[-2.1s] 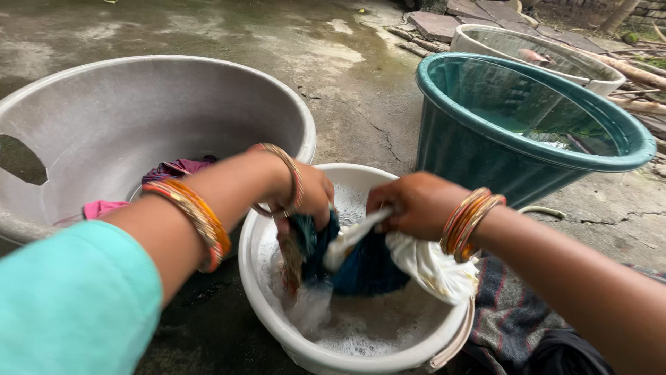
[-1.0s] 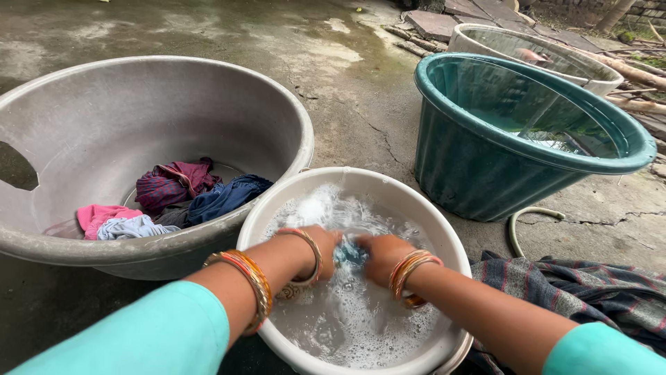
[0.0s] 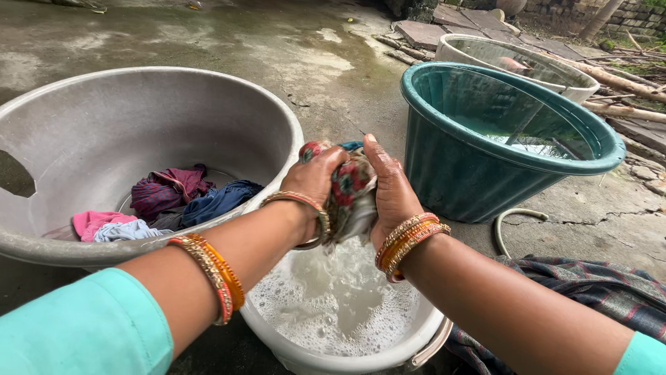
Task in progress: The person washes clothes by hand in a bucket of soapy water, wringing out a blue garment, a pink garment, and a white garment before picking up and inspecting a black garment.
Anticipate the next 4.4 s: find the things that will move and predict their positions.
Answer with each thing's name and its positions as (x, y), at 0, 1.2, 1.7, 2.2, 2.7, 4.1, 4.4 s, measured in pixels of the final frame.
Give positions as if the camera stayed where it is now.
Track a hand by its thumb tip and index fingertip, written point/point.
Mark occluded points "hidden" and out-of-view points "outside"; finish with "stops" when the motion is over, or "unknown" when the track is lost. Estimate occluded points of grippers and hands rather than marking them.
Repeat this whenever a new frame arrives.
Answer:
blue and white patterned garment: (349, 187) (288, 143) (254, 181) (254, 181) (254, 181) hidden hidden
black garment: (554, 362) (554, 362) (554, 362) (554, 362) (554, 362) (530, 336) outside
left hand: (347, 144)/(358, 158) (246, 73)/(277, 114) (253, 121)/(248, 145) (383, 189)/(375, 196) (494, 268)/(477, 257) (463, 370)/(455, 363) (508, 308)/(522, 324)
right hand: (373, 133)/(354, 144) (306, 107)/(292, 124) (261, 139)/(259, 137) (378, 189)/(373, 182) (480, 253)/(486, 248) (616, 268)/(629, 252) (588, 335)/(566, 305)

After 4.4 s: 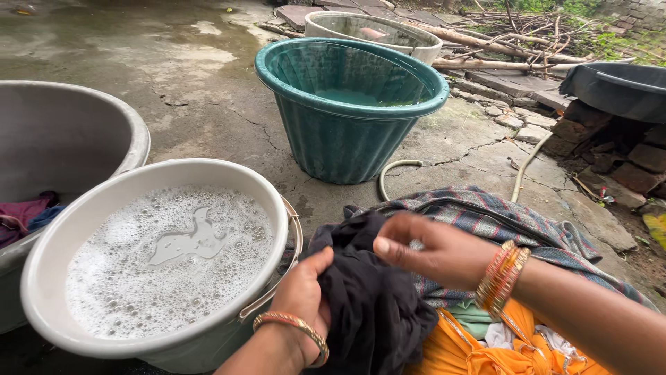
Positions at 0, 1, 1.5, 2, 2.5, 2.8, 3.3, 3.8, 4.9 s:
black garment: (369, 302) (389, 280) (345, 326) (362, 327) (374, 319) (371, 320) (370, 328) (366, 328) (342, 332)
left hand: (333, 251)/(354, 262) (351, 351)/(348, 273) (346, 277)/(347, 266) (318, 310)/(312, 300) (345, 326)/(329, 292) (337, 284)/(337, 267) (336, 297)/(337, 274) (337, 298)/(332, 279) (313, 297)/(308, 275)
right hand: (384, 254)/(385, 235) (434, 184)/(431, 183) (350, 306)/(361, 273) (378, 282)/(375, 279) (382, 280)/(376, 266) (383, 293)/(381, 278) (392, 313)/(389, 297) (391, 318)/(384, 304) (347, 305)/(350, 287)

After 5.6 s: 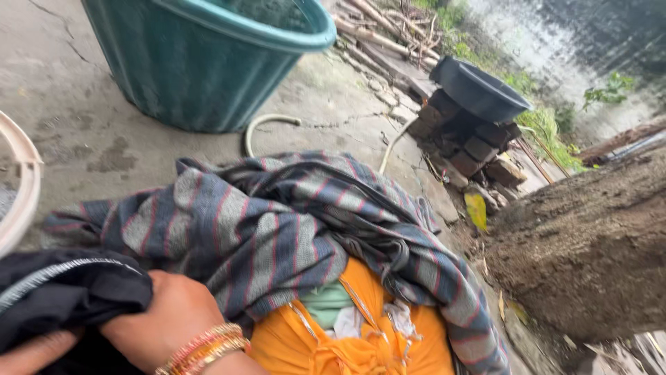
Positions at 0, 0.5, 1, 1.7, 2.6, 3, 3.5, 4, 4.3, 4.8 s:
black garment: (68, 302) (81, 286) (89, 302) (179, 298) (152, 314) (175, 313) (176, 321) (149, 351) (177, 286) (123, 371)
left hand: (126, 288)/(107, 263) (78, 310)/(62, 273) (61, 320)/(48, 279) (148, 321)/(137, 275) (125, 282)/(128, 259) (127, 289)/(109, 231) (109, 314)/(148, 262) (136, 314)/(153, 271) (78, 316)/(32, 323) (94, 274)/(104, 266)
right hand: (110, 320)/(125, 300) (98, 315)/(107, 273) (128, 328)/(137, 294) (184, 285)/(169, 269) (180, 336)/(169, 288) (227, 264)/(211, 243) (246, 269)/(239, 229) (213, 300)/(217, 269) (371, 110)/(365, 110) (200, 236)/(187, 217)

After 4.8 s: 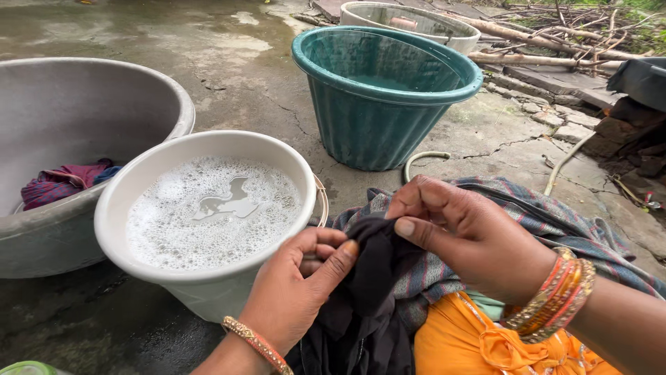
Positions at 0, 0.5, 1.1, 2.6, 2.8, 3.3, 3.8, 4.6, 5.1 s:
black garment: (366, 297) (325, 295) (330, 319) (339, 305) (334, 308) (343, 319) (330, 311) (339, 314) (346, 313)
left hand: (351, 250)/(344, 252) (250, 244)/(257, 247) (295, 267)/(306, 263) (334, 292)/(329, 279) (290, 286)/(305, 280) (331, 296)/(325, 276) (292, 273)/(303, 268) (311, 279)/(341, 287) (325, 330)/(328, 311)
right hand: (403, 229)/(394, 222) (409, 265)/(393, 255) (348, 298)/(344, 277) (360, 296)/(357, 256) (361, 290)/(352, 268) (370, 297)/(359, 282) (388, 295)/(365, 283) (363, 325)/(353, 272) (368, 288)/(362, 272)

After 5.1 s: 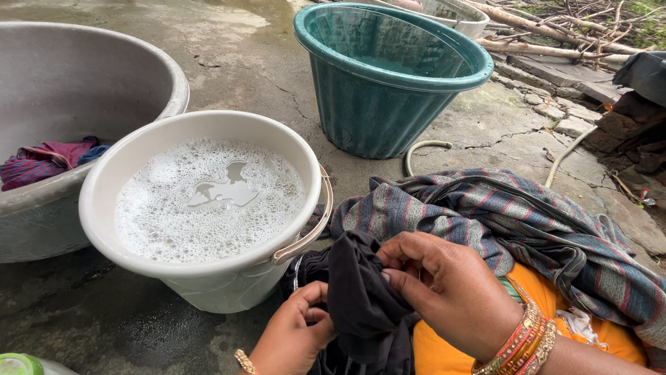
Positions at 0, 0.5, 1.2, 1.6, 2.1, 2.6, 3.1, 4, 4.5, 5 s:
black garment: (362, 302) (347, 297) (377, 307) (365, 323) (358, 309) (350, 299) (354, 309) (344, 316) (362, 309) (363, 318)
left hand: (338, 319)/(341, 299) (267, 315)/(264, 305) (364, 318)/(358, 281) (347, 299)/(337, 264) (326, 288)/(332, 269) (295, 285)/(298, 283) (298, 319)/(295, 284) (338, 291)/(329, 262) (330, 315)/(330, 277) (316, 300)/(336, 281)
right hand: (390, 278)/(383, 260) (444, 215)/(434, 218) (409, 257)/(411, 255) (390, 307)/(378, 295) (398, 329)/(384, 265) (412, 265)/(402, 246) (404, 262)/(402, 253) (363, 312)/(361, 287) (403, 259)/(400, 257) (387, 260)/(386, 264)

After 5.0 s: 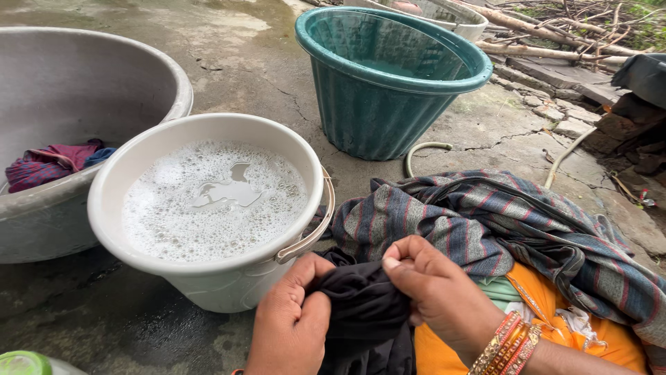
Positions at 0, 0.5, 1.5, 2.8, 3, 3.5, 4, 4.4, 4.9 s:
black garment: (364, 318) (347, 317) (367, 315) (323, 328) (336, 328) (333, 334) (352, 327) (331, 325) (328, 325)
left hand: (319, 301)/(338, 282) (305, 314)/(304, 294) (336, 351)/(332, 341) (283, 303)/(293, 295) (302, 327)/(288, 291) (299, 325)/(299, 310) (325, 349)/(326, 330) (299, 303)/(317, 295) (295, 294)/(304, 279)
right hand: (387, 261)/(387, 264) (374, 293)/(377, 286) (389, 241)/(384, 224) (356, 336)/(377, 296) (366, 320)/(358, 312) (355, 346)/(344, 300) (373, 289)/(371, 271) (362, 309)/(358, 291) (371, 313)/(377, 284)

